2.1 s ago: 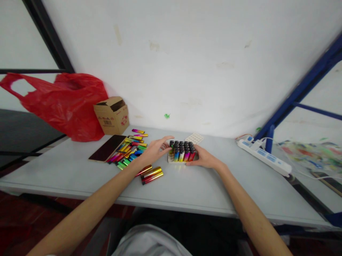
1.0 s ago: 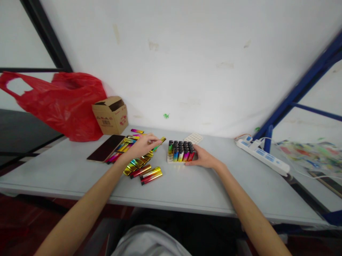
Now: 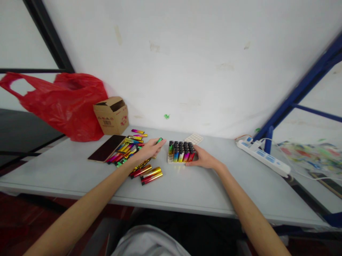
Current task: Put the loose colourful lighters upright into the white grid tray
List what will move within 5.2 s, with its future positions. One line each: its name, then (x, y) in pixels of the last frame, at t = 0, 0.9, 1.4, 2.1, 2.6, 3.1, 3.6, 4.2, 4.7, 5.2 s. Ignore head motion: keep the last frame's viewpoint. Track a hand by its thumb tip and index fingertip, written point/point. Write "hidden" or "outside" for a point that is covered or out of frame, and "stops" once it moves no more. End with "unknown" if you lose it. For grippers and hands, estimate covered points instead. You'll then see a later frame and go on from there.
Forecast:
green and gold lighter: (158, 142) (164, 147) (168, 149) stops
silver and gold lighter: hidden hidden hidden hidden hidden hidden (163, 141) (159, 140) (154, 140) (155, 141)

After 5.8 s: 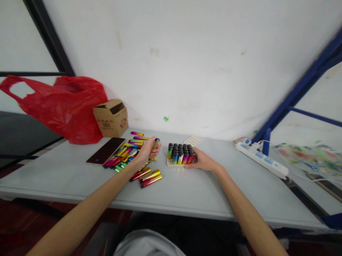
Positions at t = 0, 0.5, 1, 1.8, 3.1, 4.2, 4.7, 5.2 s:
white grid tray filled with lighters: (181, 157) (181, 157) (181, 157) (181, 157) (181, 157) (181, 157) (181, 157) (179, 150)
silver and gold lighter: (156, 144) (167, 154) (170, 155) (170, 154) (170, 154) hidden hidden hidden
red and gold lighter: hidden hidden hidden (146, 146) (155, 147) (170, 157) (170, 158) (169, 150)
left hand: (158, 138)/(158, 148) (169, 150)/(170, 150) (171, 155)/(172, 152) (148, 147)/(146, 147) (159, 143)/(157, 151) (172, 158)/(173, 155) (171, 160)/(175, 153) (170, 157)/(168, 137)
right hand: (186, 168)/(184, 151) (186, 168)/(184, 149) (186, 168)/(184, 150) (186, 168)/(184, 150) (186, 168)/(184, 150) (186, 168)/(184, 149) (186, 168)/(184, 149) (182, 161)/(186, 144)

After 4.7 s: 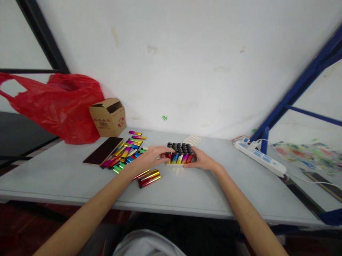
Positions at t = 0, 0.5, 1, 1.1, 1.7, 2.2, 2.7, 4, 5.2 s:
white grid tray filled with lighters: (180, 156) (178, 150) (177, 143) (179, 141) (183, 135) stops
white grid tray: (191, 141) (191, 141) (201, 146) (203, 151) (189, 160) (183, 158) (177, 154) stops
red and gold lighter: (169, 157) (168, 149) (168, 143) (170, 141) (175, 135) stops
blue and gold lighter: hidden hidden hidden hidden (154, 157) (154, 157) (163, 150) (154, 145) (179, 143)
left hand: (170, 159)/(174, 152) (169, 156)/(167, 137) (174, 151)/(176, 131) (175, 149)/(177, 129) (175, 143)/(172, 120) (155, 158)/(155, 156) (162, 151)/(162, 150) (163, 143)/(154, 151) (186, 139)/(185, 141)
right hand: (185, 167)/(183, 149) (181, 160)/(185, 143) (194, 155)/(195, 147) (195, 155)/(195, 150) (180, 174)/(178, 156) (188, 172)/(184, 150) (187, 169)/(185, 148) (181, 168)/(181, 149) (181, 168)/(182, 152)

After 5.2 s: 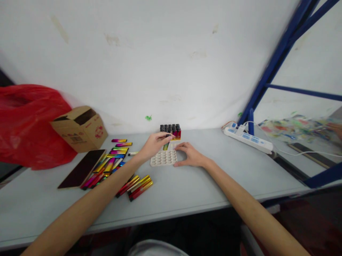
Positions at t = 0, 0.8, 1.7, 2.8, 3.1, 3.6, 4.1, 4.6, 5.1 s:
green and gold lighter: hidden hidden (139, 143) (147, 150) (146, 149) (147, 149) (148, 148) (169, 150) (174, 149)
left hand: (173, 138)/(173, 139) (164, 149)/(164, 142) (138, 146)/(137, 143) (154, 151)/(147, 157) (153, 148)/(147, 157) (155, 149)/(149, 156) (154, 147)/(151, 150) (170, 147)/(171, 145) (177, 148)/(178, 146)

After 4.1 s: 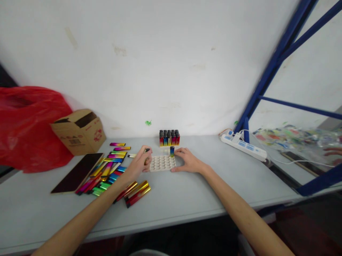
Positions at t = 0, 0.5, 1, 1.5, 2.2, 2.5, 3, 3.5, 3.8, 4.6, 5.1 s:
green and gold lighter: (147, 153) (168, 155) (173, 154) (173, 154) (173, 154) (173, 154) (173, 154) (173, 154) hidden hidden hidden
silver and gold lighter: (132, 156) (132, 156) (132, 156) (132, 156) (142, 144) (145, 152) (147, 155) (165, 153) (173, 155) stops
red and gold lighter: (139, 197) (139, 197) (139, 197) (139, 197) (139, 197) (139, 197) (139, 197) (139, 197) (139, 197) (139, 197) (145, 182)
left hand: (153, 152)/(151, 155) (170, 153)/(170, 151) (176, 154)/(177, 151) (141, 151)/(145, 147) (146, 138)/(144, 139) (150, 142)/(153, 149) (151, 148)/(150, 157) (167, 152)/(167, 154) (176, 155)/(175, 153) (139, 194)/(137, 192) (143, 186)/(145, 184)

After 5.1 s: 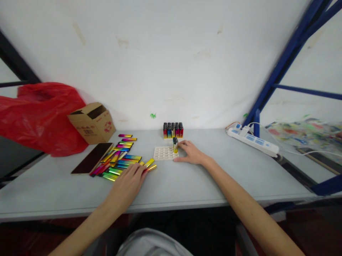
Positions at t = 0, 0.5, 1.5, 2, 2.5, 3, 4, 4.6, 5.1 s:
red and gold lighter: (148, 170) (150, 144) (149, 143) (151, 144) (163, 144) (176, 148) stops
magenta and gold lighter: (126, 135) (126, 135) (126, 135) (126, 135) (126, 135) (126, 135) (128, 135) (145, 143) (149, 144)
left hand: (145, 173)/(148, 172) (147, 142)/(146, 137) (160, 141)/(154, 149) (159, 142)/(156, 147) (165, 143)/(167, 145) (176, 148)/(178, 148) (131, 137)/(132, 137) (151, 145)/(151, 145) (152, 146)/(151, 145)

